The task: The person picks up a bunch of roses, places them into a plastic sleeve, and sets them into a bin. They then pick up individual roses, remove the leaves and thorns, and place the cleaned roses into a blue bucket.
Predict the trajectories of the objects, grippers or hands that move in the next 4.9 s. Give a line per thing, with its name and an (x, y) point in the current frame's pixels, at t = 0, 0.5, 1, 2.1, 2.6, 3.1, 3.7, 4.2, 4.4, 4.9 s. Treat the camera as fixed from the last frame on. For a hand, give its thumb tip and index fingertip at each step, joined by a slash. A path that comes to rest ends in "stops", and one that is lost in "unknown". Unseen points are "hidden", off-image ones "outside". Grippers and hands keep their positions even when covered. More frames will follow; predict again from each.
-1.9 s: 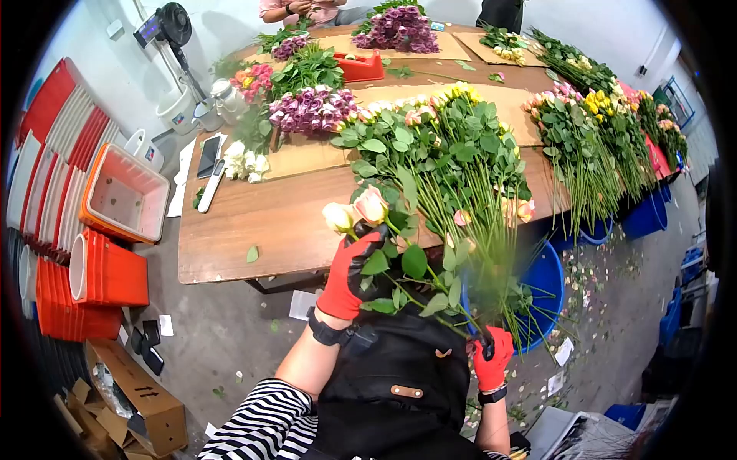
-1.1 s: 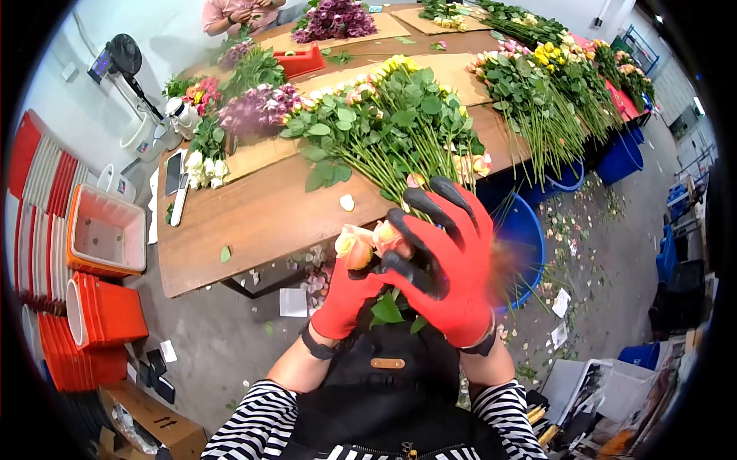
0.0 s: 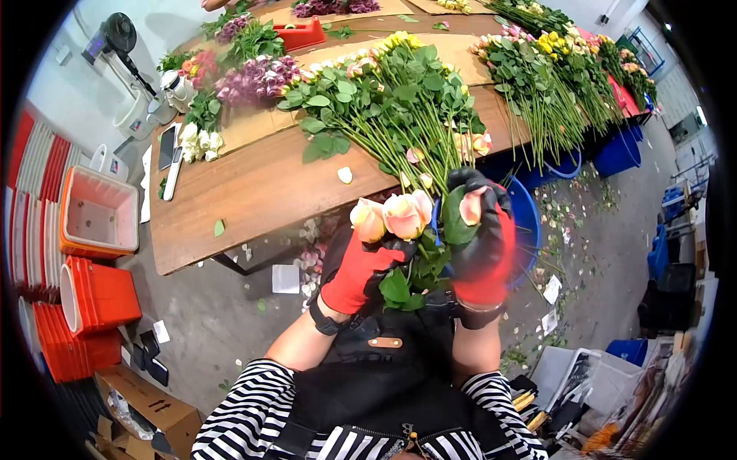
bunch of peach roses: (397, 236) (392, 226) (386, 230) (380, 225) (375, 222) (374, 220) (382, 225) (365, 211) (351, 213) (363, 229)
left hand: (405, 254)/(402, 210) (402, 246)/(392, 207) (396, 245)/(368, 213) (399, 245)/(374, 216) (393, 243)/(352, 220) (390, 238)/(351, 218) (392, 239)/(368, 224) (372, 221)/(368, 201) (344, 224)/(341, 206) (354, 226)/(354, 206)
right hand: (484, 200)/(468, 182) (423, 232)/(438, 208) (421, 229)/(444, 199) (407, 234)/(423, 211) (393, 238)/(415, 214) (437, 217)/(451, 205) (403, 237)/(420, 221) (407, 259)/(426, 228) (449, 246)/(465, 207) (455, 160)/(471, 156)

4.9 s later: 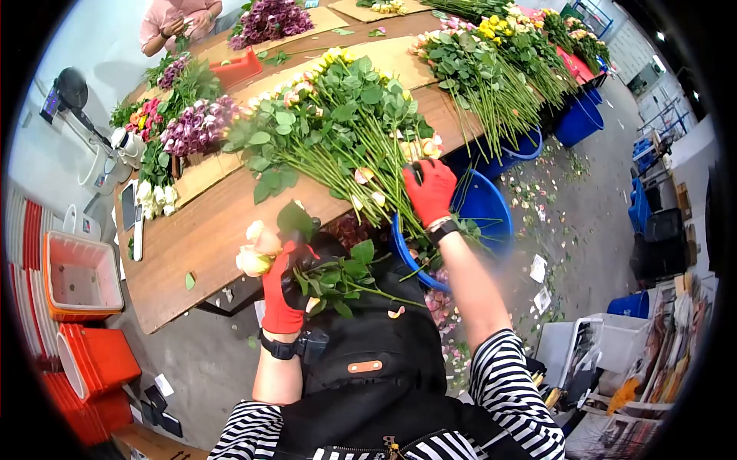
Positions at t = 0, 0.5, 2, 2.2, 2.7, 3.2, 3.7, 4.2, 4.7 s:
bunch of peach roses: (317, 267) (300, 272) (316, 267) (321, 267) (316, 268) (298, 261) (288, 246) (282, 241) (267, 241)
pale pink long-stem rose: hidden hidden hidden hidden hidden hidden (320, 180) (313, 187) (302, 210)
left hand: (307, 266)/(303, 246) (284, 258)/(289, 249) (274, 237)/(282, 220) (283, 237)/(289, 219) (276, 239)/(282, 221) (271, 239)/(278, 222) (244, 218)/(255, 203) (243, 209)/(254, 192) (268, 233)/(260, 206)
right hand: (403, 174)/(419, 166) (397, 170)/(408, 154) (475, 268)/(475, 257) (494, 264)/(498, 257) (390, 219)/(395, 201) (416, 233)/(416, 222) (429, 286)/(422, 281) (431, 297)/(422, 284) (423, 298)/(418, 287)

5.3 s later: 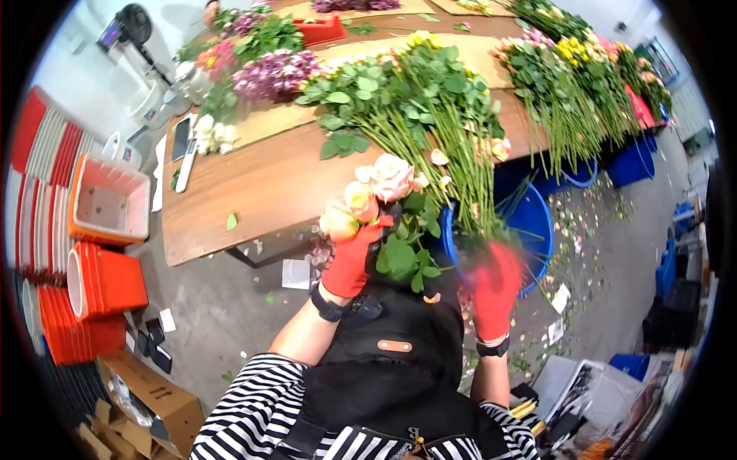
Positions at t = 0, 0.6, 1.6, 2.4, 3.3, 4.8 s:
bunch of peach roses: (380, 213) (409, 244) (402, 242) (408, 245) (393, 243) (336, 218)
left hand: (382, 237)/(387, 221) (408, 265)/(410, 232) (406, 263)/(394, 221) (421, 254)/(413, 223) (405, 265)/(396, 227) (318, 203)/(328, 184)
right hand: (475, 271)/(488, 250) (464, 241)/(472, 220) (470, 226)/(477, 202) (440, 242)/(468, 215) (413, 251)/(433, 216) (396, 182)/(407, 171)

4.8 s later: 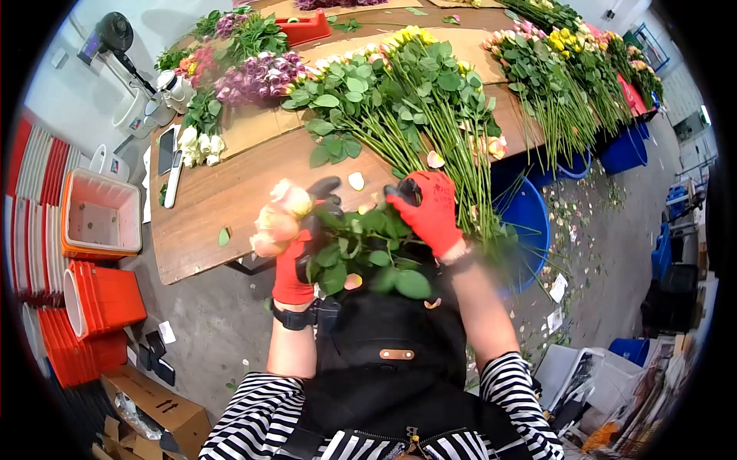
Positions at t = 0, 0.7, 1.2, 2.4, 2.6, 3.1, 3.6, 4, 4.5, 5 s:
bunch of peach roses: (334, 239) (314, 223) (304, 211) (382, 249) (380, 250) (383, 248) (379, 248) (378, 246) (379, 251) (373, 246)
peach long-stem rose: hidden (370, 99) (344, 194) hidden hidden hidden hidden hidden hidden hidden
left hand: (314, 225)/(323, 202) (288, 197)/(302, 186) (303, 200)/(304, 177) (392, 272)/(378, 241) (384, 275)/(388, 251) (391, 278)/(395, 259) (386, 271)/(395, 257) (396, 283)/(398, 263) (394, 272)/(386, 254) (389, 270)/(391, 249)
right hand: (394, 193)/(405, 180) (435, 185)/(442, 167) (433, 283)/(436, 266) (424, 253)/(439, 224) (442, 239)/(439, 218) (454, 239)/(445, 225) (416, 248)/(431, 222) (444, 238)/(445, 220) (404, 256)/(432, 226) (440, 239)/(458, 214)

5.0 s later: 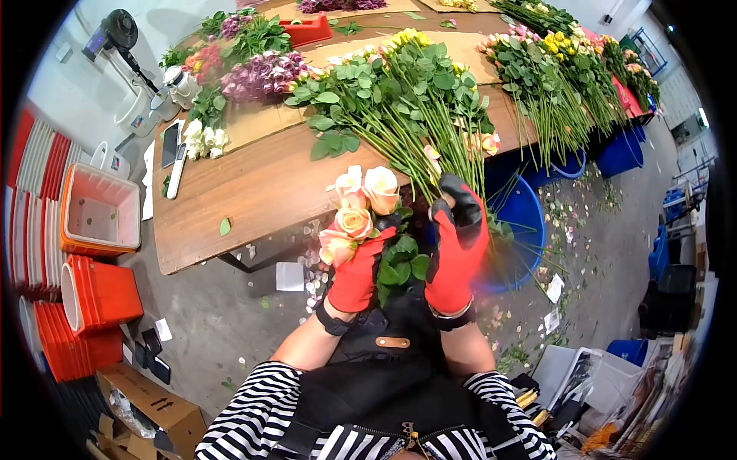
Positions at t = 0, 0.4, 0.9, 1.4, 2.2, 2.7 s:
bunch of peach roses: (371, 225) (378, 231) (371, 228) (377, 234) (327, 223) (329, 224)
left hand: (385, 249)/(387, 229) (394, 240)/(377, 217) (370, 248)/(376, 237) (380, 252)/(381, 227) (319, 212)/(324, 193) (330, 218)/(324, 193)
right hand: (433, 215)/(450, 191) (408, 230)/(429, 215) (425, 228)/(436, 194) (438, 205)/(432, 192) (397, 170)/(404, 149) (391, 160)/(394, 145)

